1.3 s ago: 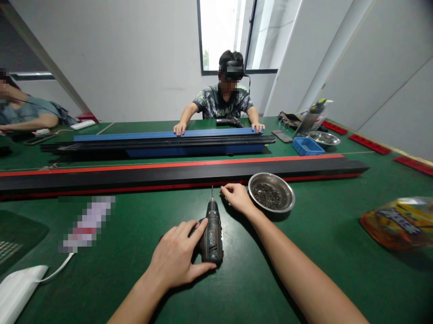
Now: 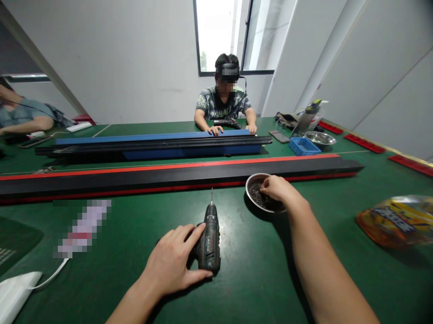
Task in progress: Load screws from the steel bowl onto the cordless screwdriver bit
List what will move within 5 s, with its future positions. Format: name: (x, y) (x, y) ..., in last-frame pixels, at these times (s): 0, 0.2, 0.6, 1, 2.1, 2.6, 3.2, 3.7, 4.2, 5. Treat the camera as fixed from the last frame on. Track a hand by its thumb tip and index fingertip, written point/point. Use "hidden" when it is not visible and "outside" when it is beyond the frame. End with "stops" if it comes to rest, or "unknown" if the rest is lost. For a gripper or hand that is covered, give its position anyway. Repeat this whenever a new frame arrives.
black cordless screwdriver: (210, 242) (210, 244) (211, 247) (212, 249) (212, 247) (212, 244) (210, 233) (210, 233) (210, 239) (210, 239)
small dark screw: hidden hidden hidden (218, 191) (216, 191) (216, 191) (210, 187) hidden hidden hidden
left hand: (209, 272)/(205, 226) (210, 275)/(206, 227) (209, 280)/(207, 229) (209, 282)/(209, 230) (210, 282)/(209, 230) (212, 277)/(208, 228) (210, 261)/(205, 220) (209, 261)/(204, 220) (209, 270)/(205, 224) (210, 270)/(205, 225)
right hand: (263, 191)/(262, 193) (265, 187)/(264, 189) (241, 177)/(240, 179) (219, 190)/(216, 191) (221, 193)/(215, 191) (222, 190)/(216, 188) (218, 192)/(214, 193) (241, 181)/(246, 193) (264, 191)/(265, 192) (261, 184)/(265, 190)

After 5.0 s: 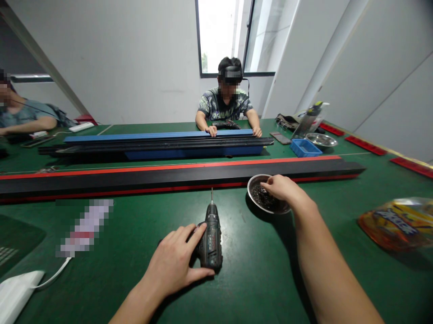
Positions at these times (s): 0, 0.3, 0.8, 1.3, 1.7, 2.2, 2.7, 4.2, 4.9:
black cordless screwdriver: (211, 240) (211, 240) (212, 244) (213, 249) (213, 250) (213, 249) (213, 249) (211, 234) (211, 238)
small dark screw: hidden hidden hidden (219, 192) (218, 194) (218, 194) (218, 194) (211, 188) hidden
left hand: (210, 272)/(206, 226) (210, 272)/(206, 226) (210, 277)/(206, 229) (210, 283)/(209, 233) (210, 284)/(210, 233) (210, 283)/(210, 232) (210, 285)/(210, 233) (212, 261)/(206, 221) (208, 268)/(205, 224)
right hand: (262, 186)/(266, 191) (258, 176)/(262, 188) (243, 167)/(245, 182) (221, 183)/(221, 191) (222, 184)/(219, 193) (222, 184)/(217, 192) (223, 184)/(217, 193) (215, 195)/(216, 194) (263, 188)/(260, 191)

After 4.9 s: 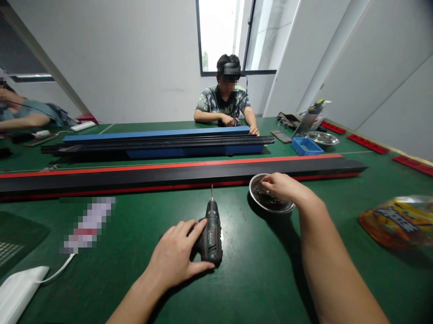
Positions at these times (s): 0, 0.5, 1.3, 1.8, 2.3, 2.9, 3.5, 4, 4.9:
black cordless screwdriver: (212, 235) (211, 235) (213, 241) (213, 241) (214, 248) (214, 249) (214, 249) (214, 249) (214, 243)
small dark screw: hidden hidden hidden hidden (224, 184) (218, 191) stops
left hand: (209, 264)/(206, 221) (209, 265)/(206, 222) (211, 274)/(208, 227) (211, 273)/(208, 226) (210, 282)/(210, 231) (211, 283)/(211, 231) (211, 283)/(211, 231) (211, 284)/(211, 231) (213, 274)/(211, 227)
right hand: (263, 186)/(260, 189) (265, 200)/(264, 201) (263, 189)/(260, 192) (262, 192)/(262, 195) (225, 184)/(223, 187) (219, 189)/(218, 193) (221, 188)/(217, 194) (221, 188)/(217, 195) (221, 188)/(218, 188)

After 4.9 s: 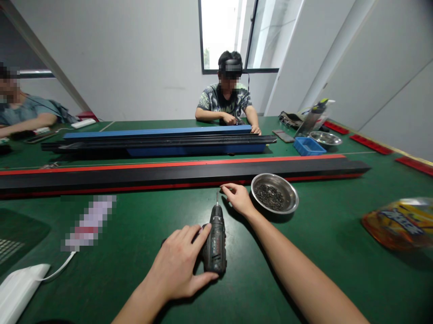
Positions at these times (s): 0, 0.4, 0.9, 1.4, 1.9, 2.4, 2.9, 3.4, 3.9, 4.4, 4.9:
black cordless screwdriver: (215, 243) (214, 232) (214, 231) (214, 231) (214, 239) (215, 245) (215, 251) (215, 251) (216, 247) (214, 232) (214, 232)
small dark screw: hidden hidden hidden hidden hidden (229, 184) (220, 191) (221, 192) (220, 192) (212, 186) hidden
left hand: (214, 274)/(212, 227) (215, 258)/(209, 218) (216, 261)/(207, 219) (216, 262)/(208, 219) (213, 271)/(207, 225) (213, 280)/(211, 228) (213, 289)/(212, 230) (214, 289)/(212, 231) (215, 278)/(213, 228) (215, 256)/(209, 217) (215, 258)/(209, 218)
right hand: (223, 188)/(220, 188) (217, 194)/(218, 200) (262, 179)/(265, 189) (265, 201)/(265, 202) (266, 191)/(267, 195) (230, 183)/(228, 185) (220, 190)/(219, 192) (222, 187)/(220, 194) (223, 188)/(220, 191) (222, 190)/(218, 193) (229, 187)/(235, 198)

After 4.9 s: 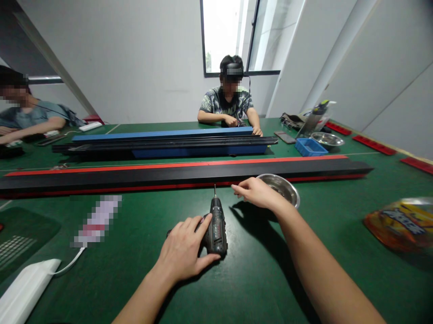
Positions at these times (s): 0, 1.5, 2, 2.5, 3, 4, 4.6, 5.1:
black cordless screwdriver: (216, 229) (217, 243) (217, 246) (217, 246) (217, 246) (216, 230) (216, 234) (216, 237)
small dark screw: hidden (233, 180) (222, 191) (223, 191) (222, 190) (215, 186) hidden hidden
left hand: (217, 254)/(212, 216) (213, 274)/(215, 228) (213, 277)/(215, 229) (214, 277)/(215, 228) (213, 277)/(215, 228) (218, 255)/(212, 217) (215, 260)/(212, 220) (214, 264)/(213, 222)
right hand: (231, 187)/(237, 197) (233, 181)/(230, 182) (222, 189)/(219, 192) (224, 189)/(221, 193) (225, 185)/(221, 191) (219, 195)/(226, 206) (268, 187)/(270, 192) (268, 195)/(269, 198)

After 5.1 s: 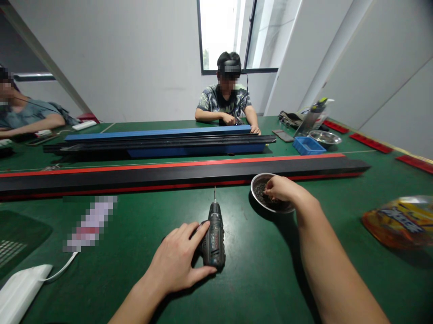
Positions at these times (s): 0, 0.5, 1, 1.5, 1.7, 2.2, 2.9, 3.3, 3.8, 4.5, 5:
black cordless screwdriver: (214, 238) (214, 241) (215, 247) (215, 248) (215, 247) (216, 247) (216, 237) (213, 231) (214, 231) (214, 238) (214, 239)
left hand: (212, 267)/(210, 224) (212, 271)/(210, 225) (212, 280)/(213, 229) (212, 280)/(213, 230) (212, 281)/(213, 231) (213, 282)/(213, 230) (215, 265)/(212, 223) (214, 257)/(210, 219) (215, 257)/(210, 218) (212, 265)/(210, 224) (212, 269)/(210, 226)
right hand: (266, 195)/(267, 198) (260, 183)/(262, 186) (222, 185)/(219, 186) (219, 189)/(219, 191) (220, 188)/(219, 191) (221, 186)/(218, 190) (223, 188)/(221, 191) (223, 189)/(220, 192) (220, 193)/(217, 196) (265, 200)/(266, 200) (264, 189)/(264, 192)

